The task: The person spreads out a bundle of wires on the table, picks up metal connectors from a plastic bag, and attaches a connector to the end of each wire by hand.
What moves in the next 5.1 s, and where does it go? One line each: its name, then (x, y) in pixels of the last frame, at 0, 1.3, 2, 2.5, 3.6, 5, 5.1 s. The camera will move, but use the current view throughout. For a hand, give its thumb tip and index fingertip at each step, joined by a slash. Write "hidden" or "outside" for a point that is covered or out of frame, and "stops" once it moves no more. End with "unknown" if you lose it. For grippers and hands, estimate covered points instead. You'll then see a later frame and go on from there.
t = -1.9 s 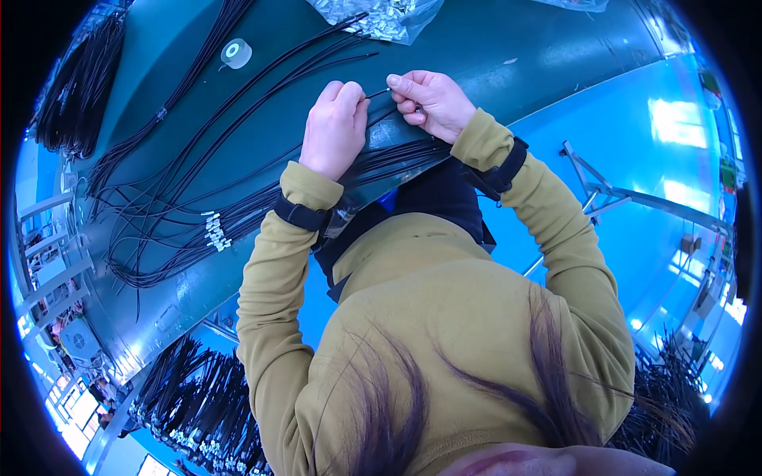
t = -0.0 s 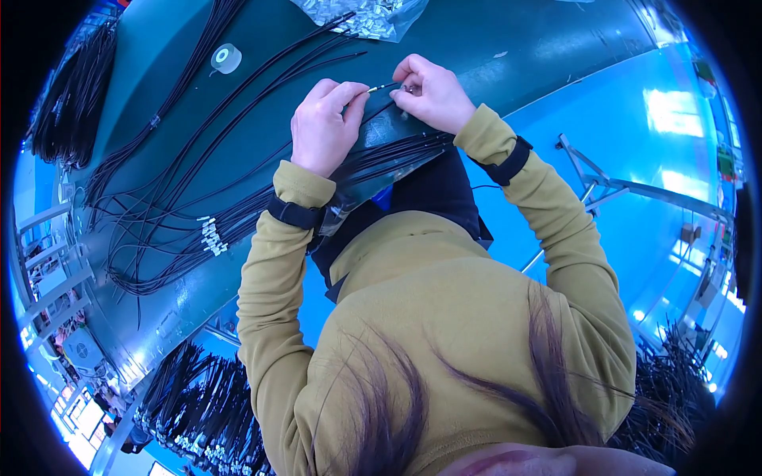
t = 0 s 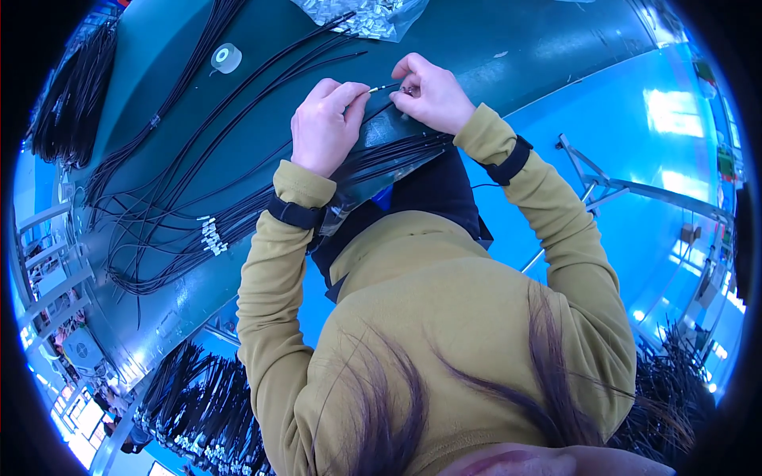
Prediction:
black wire: (264, 162) (249, 181) (257, 157) (247, 171) (263, 187) (259, 183) (257, 185)
left hand: (366, 97)/(366, 91) (358, 96)/(357, 92) (351, 88)/(347, 84) (209, 193)/(206, 192) (212, 212)/(212, 205) (220, 206)/(217, 199) (222, 203)/(218, 198)
right hand: (395, 92)/(398, 75) (382, 74)/(367, 62) (377, 61)/(373, 45) (396, 77)/(392, 67) outside outside (364, 54)/(369, 62)

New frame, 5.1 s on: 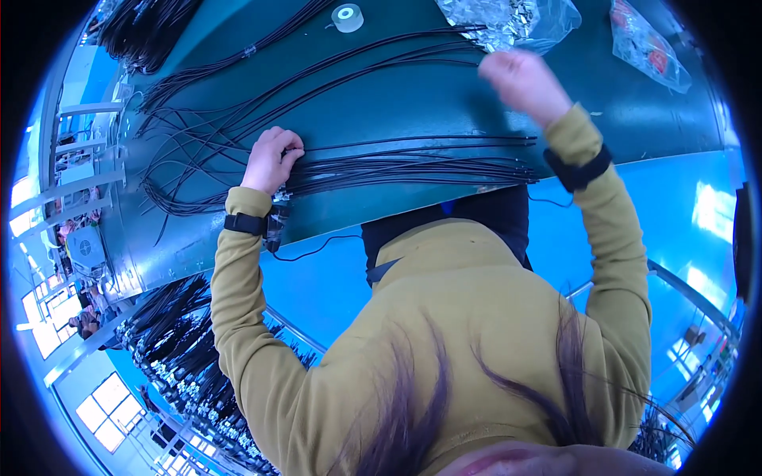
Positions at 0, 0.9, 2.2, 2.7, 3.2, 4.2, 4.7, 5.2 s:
black wire: hidden (398, 66) (341, 94) (355, 94) (363, 97) (356, 109) (355, 110) (339, 128)
handful of metal connectors: hidden (511, 101) (519, 111) (510, 113) (512, 113) (497, 115) (515, 123) (530, 124)
left hand: (298, 151)/(296, 145) (374, 73)/(370, 66) (457, 61)/(456, 59) (473, 88)/(476, 82) (481, 95)/(484, 87) (486, 99)/(490, 92) (484, 100)/(482, 94) (301, 134)/(301, 129)
right hand: (485, 68)/(486, 76) (498, 77)/(490, 80) (513, 83)/(506, 83) (502, 81)/(496, 81) (508, 85)/(495, 84) (493, 85)/(482, 84) (497, 90)/(493, 94) (524, 112)/(525, 115)

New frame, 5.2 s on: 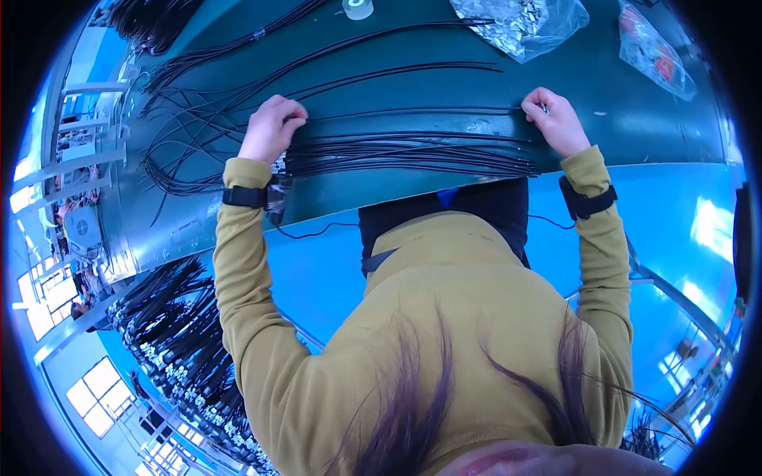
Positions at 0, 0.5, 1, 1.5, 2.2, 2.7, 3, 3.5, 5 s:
black wire: (339, 114) (336, 130) hidden hidden hidden hidden hidden hidden hidden
black wire: (333, 86) (333, 86) (389, 79) (344, 101) (359, 105) (359, 106) (359, 106) (359, 109) (365, 109)
handful of metal connectors: (531, 117) (544, 119) (557, 122) (532, 108) (523, 109) (524, 108) (524, 108) hidden (530, 115)
left hand: (301, 120)/(301, 115) (276, 132)/(276, 128) (366, 83)/(369, 77) (450, 89)/(450, 78) (477, 91)/(475, 86) (478, 98)/(480, 91) (480, 99)/(480, 93) (493, 97)/(491, 93) (499, 95)/(493, 94)
right hand: (525, 106)/(526, 109) (531, 132)/(535, 133) (542, 104)/(533, 108) (520, 76)/(515, 87) (515, 74)/(515, 87) (517, 73)/(514, 86) (515, 74)/(513, 87) (509, 71)/(509, 82) (523, 77)/(520, 86)

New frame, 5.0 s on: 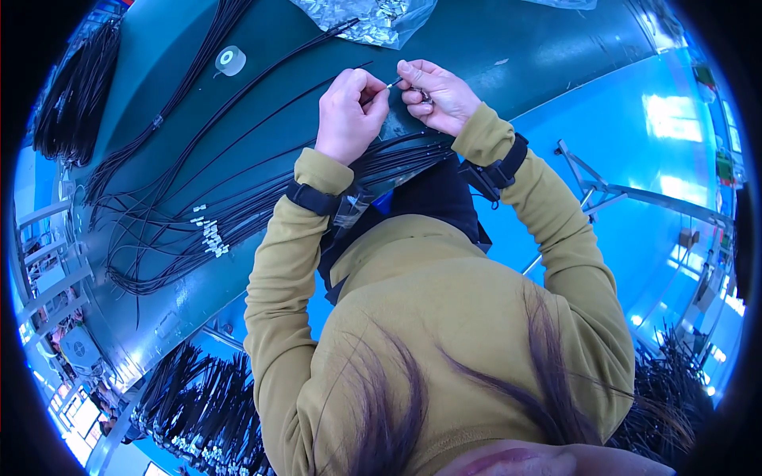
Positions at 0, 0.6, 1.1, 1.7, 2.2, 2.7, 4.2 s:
black wire: (267, 159) (270, 158) (256, 157) (240, 172) hidden hidden hidden
black wire: (262, 121) (262, 121) (262, 121) (262, 121) (247, 129) (250, 148) (251, 172)
handful of metal connectors: (425, 96) (421, 99) hidden hidden (458, 95) (418, 86) (402, 99)
left hand: (385, 91)/(378, 92) (395, 91)/(386, 86) (338, 115)/(333, 112) (200, 194)/(199, 192) (251, 129)/(248, 120) (360, 88)/(356, 84) (361, 93)/(358, 86)
right hand: (403, 62)/(405, 71) (396, 71)/(394, 83) (414, 83)/(419, 86) (433, 95)/(437, 95) (440, 78)/(430, 86) (404, 58)/(402, 65) (378, 74)/(371, 81)

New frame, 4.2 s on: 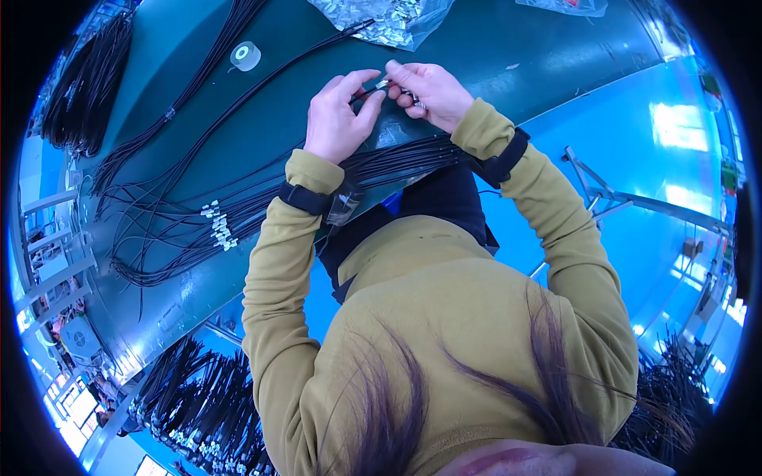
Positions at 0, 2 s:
left hand: (374, 92)/(372, 86) (375, 117)/(380, 113)
right hand: (392, 75)/(384, 81) (402, 106)/(402, 103)

